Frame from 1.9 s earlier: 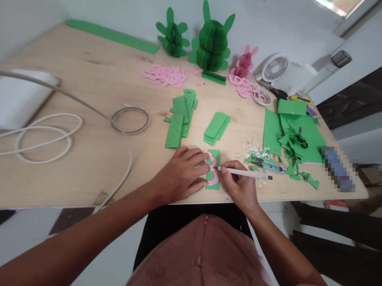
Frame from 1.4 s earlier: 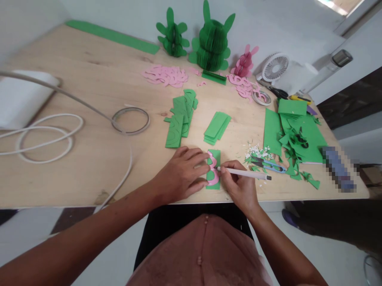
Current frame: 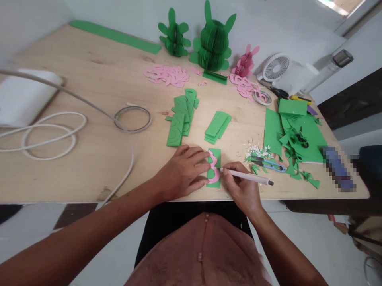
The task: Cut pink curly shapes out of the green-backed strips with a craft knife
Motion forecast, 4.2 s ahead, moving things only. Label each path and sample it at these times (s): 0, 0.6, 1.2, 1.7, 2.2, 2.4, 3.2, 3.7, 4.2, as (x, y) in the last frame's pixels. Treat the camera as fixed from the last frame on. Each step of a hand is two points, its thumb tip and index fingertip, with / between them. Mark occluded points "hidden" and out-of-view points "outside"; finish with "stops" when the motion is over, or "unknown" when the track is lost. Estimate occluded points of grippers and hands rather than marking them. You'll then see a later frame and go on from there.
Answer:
white pen with dark tip: (246, 176) (248, 179) (248, 181) (249, 184) (254, 187) (249, 193) (242, 194) (249, 173) (246, 171)
right hand: (224, 171)/(222, 174) (225, 174)/(224, 176) (226, 176)/(224, 178) (227, 177)/(225, 179) (231, 177)/(229, 173) (229, 179)/(222, 174) (225, 178)/(218, 172) (225, 168)/(225, 171) (224, 168)/(223, 171)

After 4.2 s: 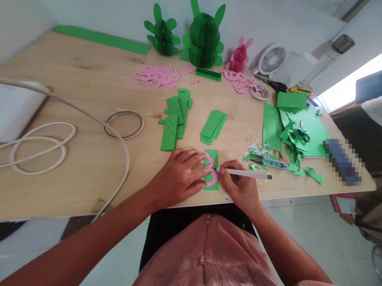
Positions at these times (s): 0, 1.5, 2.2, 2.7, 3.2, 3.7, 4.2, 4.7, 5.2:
white pen with dark tip: (244, 172) (245, 177) (246, 181) (246, 184) (247, 187) (248, 188) (243, 199) (239, 209) (236, 214)
right hand: (221, 170)/(220, 173) (222, 173)/(221, 176) (223, 176)/(222, 178) (223, 177)/(222, 180) (224, 179)/(223, 182) (226, 180)/(224, 182) (216, 191)/(214, 192) (220, 192)/(212, 186) (219, 193)/(212, 187)

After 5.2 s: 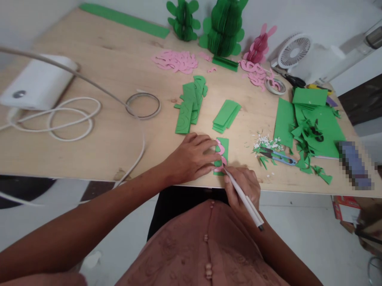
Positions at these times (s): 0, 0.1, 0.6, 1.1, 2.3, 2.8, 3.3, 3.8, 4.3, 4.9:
white pen with dark tip: (243, 197) (242, 197) (254, 194) (248, 189) (249, 189) (246, 188) (248, 188) (246, 188) (248, 189) (251, 188)
right hand: (228, 177)/(222, 171) (228, 177)/(222, 170) (230, 177)/(224, 173) (224, 178)/(223, 178) (225, 178)/(223, 178) (223, 176)/(222, 178) (224, 176)/(222, 178) (224, 177)/(222, 179) (225, 177)/(224, 179) (227, 177)/(227, 179)

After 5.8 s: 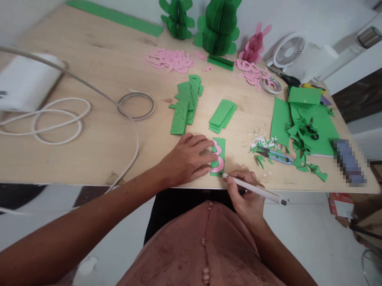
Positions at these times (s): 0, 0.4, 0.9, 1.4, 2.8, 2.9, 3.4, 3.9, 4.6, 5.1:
white pen with dark tip: (254, 188) (248, 189) (247, 189) (250, 189) (259, 188) (255, 189) (243, 195) (251, 187) (254, 182) (254, 182)
right hand: (229, 176)/(228, 179) (225, 177)/(224, 180) (224, 178)/(222, 180) (227, 176)/(226, 180) (234, 174)/(232, 176) (233, 175)/(228, 172) (228, 177)/(222, 169) (232, 173)/(225, 168) (233, 174)/(230, 177) (231, 174)/(229, 177)

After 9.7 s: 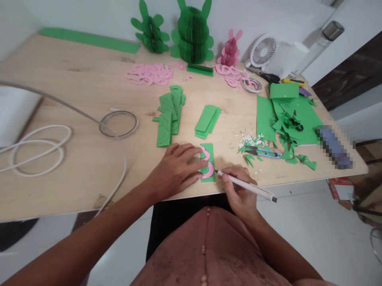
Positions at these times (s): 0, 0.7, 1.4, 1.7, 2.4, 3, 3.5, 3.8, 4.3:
white pen with dark tip: (245, 185) (236, 189) (241, 177) (241, 177) (240, 177) (241, 180) (241, 178) (239, 175) (238, 175)
right hand: (224, 175)/(220, 175) (219, 177)/(212, 173) (222, 170)/(220, 171) (222, 169)/(219, 170) (222, 169)/(219, 171) (223, 172)/(219, 174) (222, 169)/(219, 171) stops

